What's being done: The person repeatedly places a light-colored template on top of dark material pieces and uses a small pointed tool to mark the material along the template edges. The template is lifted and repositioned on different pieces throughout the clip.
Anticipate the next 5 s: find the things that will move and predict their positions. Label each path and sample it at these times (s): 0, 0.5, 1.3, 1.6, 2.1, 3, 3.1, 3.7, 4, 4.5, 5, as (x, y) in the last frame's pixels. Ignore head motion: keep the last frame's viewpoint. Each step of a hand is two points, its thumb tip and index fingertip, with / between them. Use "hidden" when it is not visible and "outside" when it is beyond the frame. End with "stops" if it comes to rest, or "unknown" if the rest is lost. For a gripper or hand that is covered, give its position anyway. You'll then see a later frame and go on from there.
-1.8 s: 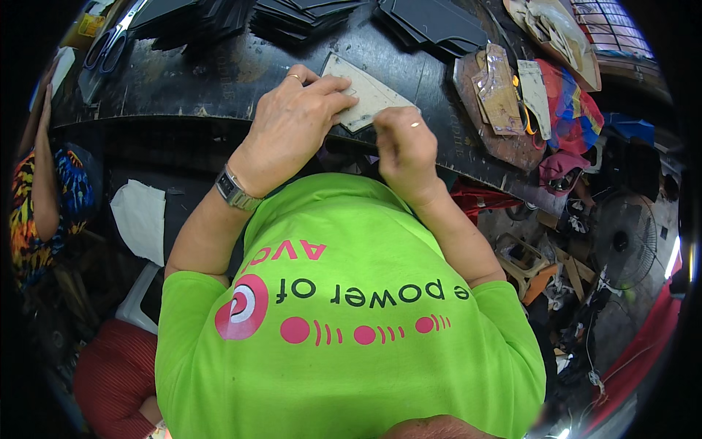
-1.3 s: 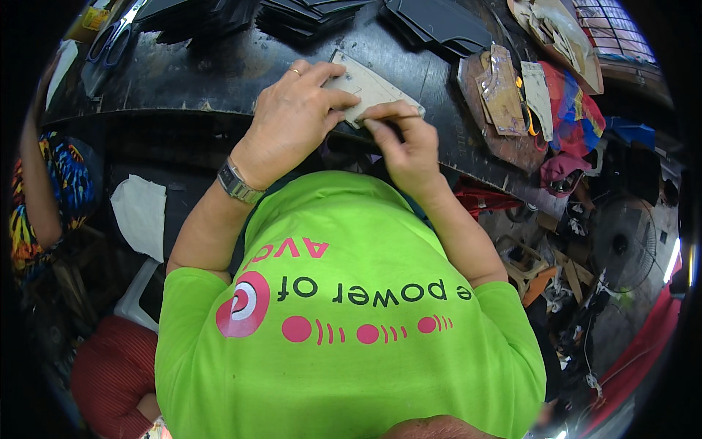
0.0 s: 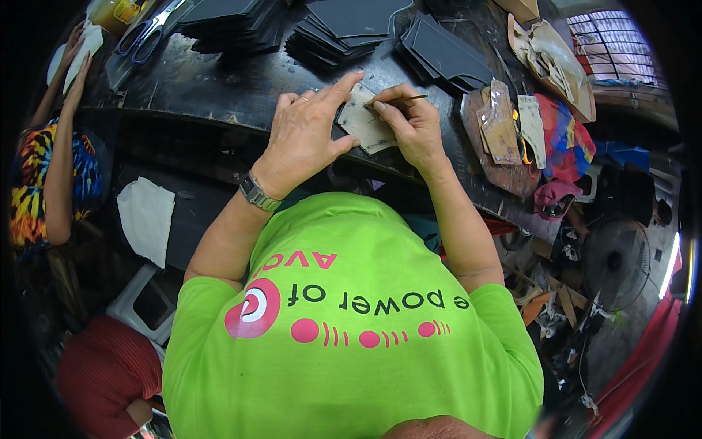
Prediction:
cream pattern template: (367, 121) (364, 120) (366, 121) (384, 113) (379, 125) (517, 64) (526, 75) (528, 126) (532, 128) stops
beige template with glossy brown back: (500, 122) (500, 122) (500, 122) (500, 122) (500, 122) (500, 122) (500, 122) (500, 122) (500, 122) (500, 124) (516, 130)
dark cut material piece: hidden hidden hidden hidden hidden (411, 87) (409, 119) (383, 126) (387, 121) (390, 122) (389, 116)
thin pointed marking tool: (404, 99) (399, 80) (396, 98) (399, 110) (402, 124) hidden hidden (552, 158) hidden hidden hidden
left hand: (349, 138)/(363, 69) (351, 138)/(364, 70) (348, 138)/(363, 68) (344, 137)/(362, 72) (353, 116)/(362, 78) (336, 46)/(347, 19) (350, 88)/(366, 66) (336, 151)/(353, 98) (337, 142)/(353, 92) (344, 145)/(355, 101) (345, 140)/(358, 93)
right hand: (376, 109)/(374, 100) (371, 86)/(372, 81) (364, 111)/(360, 105) (346, 130)/(344, 126) (392, 148)/(408, 123) (525, 80)/(525, 77) (540, 97)/(541, 93) (540, 144)/(544, 135) (542, 144)/(548, 140) (489, 139)/(510, 142) (522, 139)/(526, 144)

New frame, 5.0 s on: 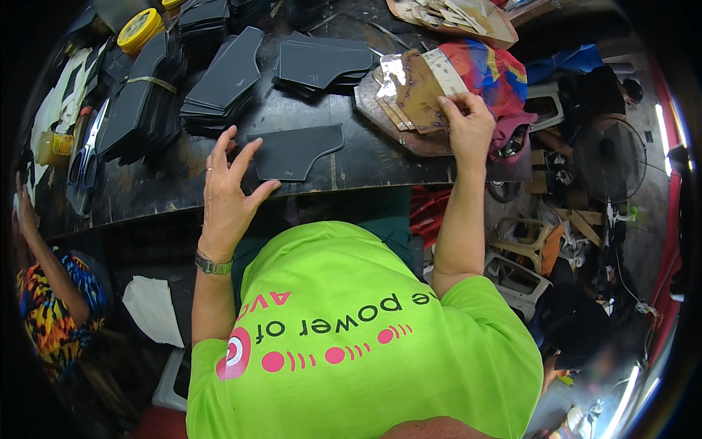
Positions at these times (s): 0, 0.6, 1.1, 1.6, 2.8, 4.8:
beige template with glossy brown back: (421, 92) (292, 174) (287, 153) (284, 152) (290, 151) (273, 156)
dark cut material piece: (294, 153) (294, 153) (258, 159) hidden hidden hidden
thin pointed marking tool: hidden (346, 145) (311, 126) (306, 127) (334, 133) (348, 122)
left hand: (270, 183)/(258, 139) (312, 188)/(313, 165) (266, 183)/(256, 155) (262, 176)/(262, 163) (294, 202)/(291, 165) (289, 212)/(295, 167)
right hand: (439, 97)/(447, 99) (324, 154)/(323, 129) (308, 131)/(304, 124) (302, 135)/(301, 124) (338, 158)/(332, 131) (332, 134)/(329, 129)

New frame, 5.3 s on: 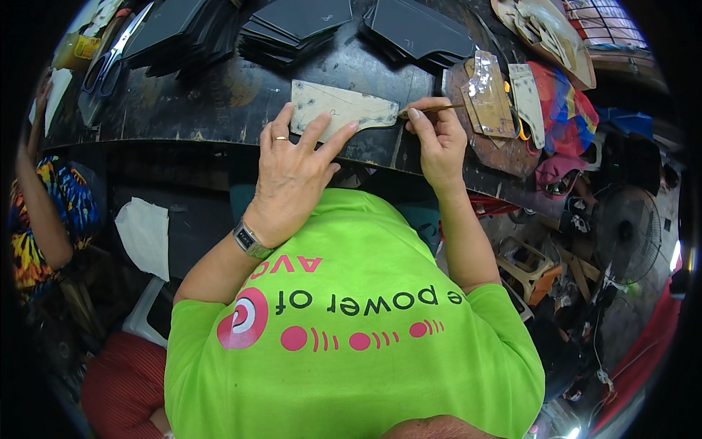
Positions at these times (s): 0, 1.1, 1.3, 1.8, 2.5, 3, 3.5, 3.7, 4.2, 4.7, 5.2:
beige template with glossy brown back: (338, 109) (338, 109) (339, 108) (339, 108) (338, 109) (338, 108) (321, 112) (315, 110) (318, 111) (320, 116) (322, 116)
thin pointed marking tool: (432, 110) (413, 117) (415, 113) (400, 120) (379, 129) (366, 134) (349, 78) (345, 74) (336, 66) (336, 89) (341, 80)
left hand: (326, 167)/(354, 126) (329, 166)/(357, 126) (330, 165)/(355, 125) (336, 168)/(349, 122) (313, 168)/(329, 137) stops
right hand: (416, 109)/(414, 104) (397, 119)/(397, 114) (399, 113)/(399, 109) (371, 123)/(371, 118) (362, 131)/(360, 125) (353, 136)/(349, 132) (328, 89)/(328, 86) (322, 94)/(320, 90) (316, 75)/(316, 71) (316, 100)/(312, 95) (313, 107)/(310, 99)

